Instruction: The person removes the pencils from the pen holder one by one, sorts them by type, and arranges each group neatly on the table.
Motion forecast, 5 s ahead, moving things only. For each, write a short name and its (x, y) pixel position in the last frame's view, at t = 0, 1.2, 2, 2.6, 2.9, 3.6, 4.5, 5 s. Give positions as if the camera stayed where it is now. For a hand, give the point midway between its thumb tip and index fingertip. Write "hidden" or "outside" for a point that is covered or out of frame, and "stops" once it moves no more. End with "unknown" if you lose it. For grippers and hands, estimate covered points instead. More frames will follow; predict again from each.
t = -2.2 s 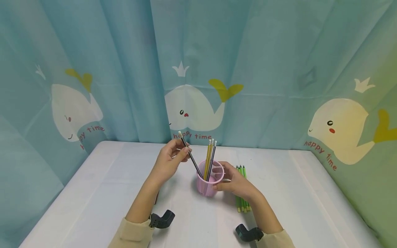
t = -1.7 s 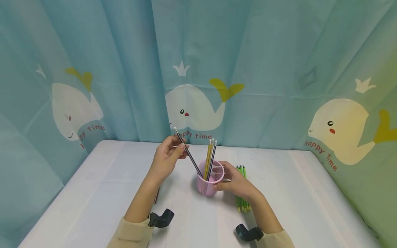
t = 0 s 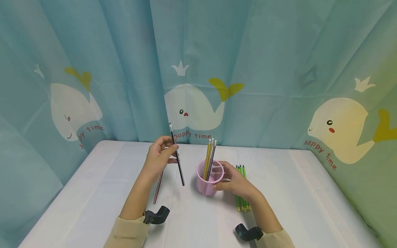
black and silver striped pencil: (177, 154) (170, 172) (166, 175) (165, 179) stops
left hand: (176, 144) (173, 157) (167, 163) (167, 167) (167, 169) (173, 163) (197, 158) (207, 163)

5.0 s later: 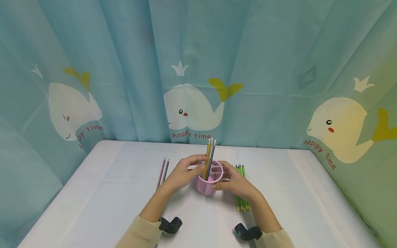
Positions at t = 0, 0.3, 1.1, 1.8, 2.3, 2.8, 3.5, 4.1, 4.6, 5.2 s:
yellow striped pencil: (206, 163) (206, 162) (207, 162) (201, 157) (196, 151) (183, 147) (164, 152) (158, 160) (155, 169) (152, 174)
left hand: (206, 163) (207, 164) (207, 164) (202, 156) (196, 149) (183, 142) (167, 144) (161, 146) (160, 156) (157, 161)

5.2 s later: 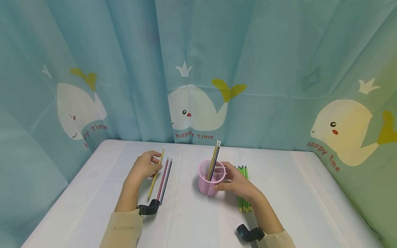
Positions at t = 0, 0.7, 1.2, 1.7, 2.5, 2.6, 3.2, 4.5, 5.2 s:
yellow striped pencil: (156, 174) (157, 177) (157, 179) (162, 180) stops
yellow striped pencil: (212, 163) (212, 163) (212, 163) (212, 163) (212, 163) (212, 163) (212, 163) (207, 162) (203, 158)
left hand: (160, 161) (161, 167) (160, 168) (161, 168) (179, 150) (185, 149) (209, 162) (210, 164) (204, 156)

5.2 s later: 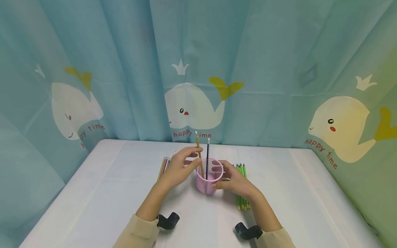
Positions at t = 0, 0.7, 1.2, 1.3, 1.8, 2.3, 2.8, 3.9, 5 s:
yellow striped pencil: (200, 156) (192, 149) (183, 143) (182, 142) (175, 145) (169, 148) (164, 148) (161, 160) (154, 175)
left hand: (202, 155) (190, 146) (182, 141) (180, 141) (176, 141) (171, 143) (164, 135) (163, 147) (158, 163)

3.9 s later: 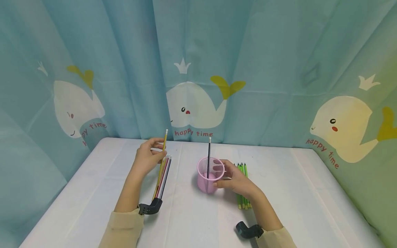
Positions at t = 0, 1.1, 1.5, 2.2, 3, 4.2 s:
yellow striped pencil: (163, 158) (156, 173) (154, 177) (156, 179) stops
left hand: (164, 146) (160, 162) (159, 166) (159, 167) (163, 154) (194, 152)

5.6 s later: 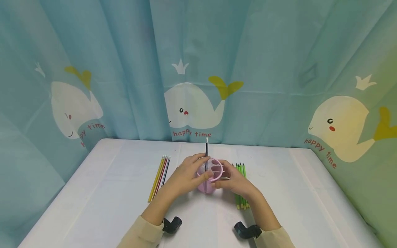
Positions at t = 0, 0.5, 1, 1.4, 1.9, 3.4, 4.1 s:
black and silver striped pencil: (207, 162) (202, 158) (195, 150) (185, 142) (173, 141) (154, 160) (151, 167)
left hand: (211, 166) (208, 162) (198, 151) (186, 142) (173, 140) (156, 148) (154, 152)

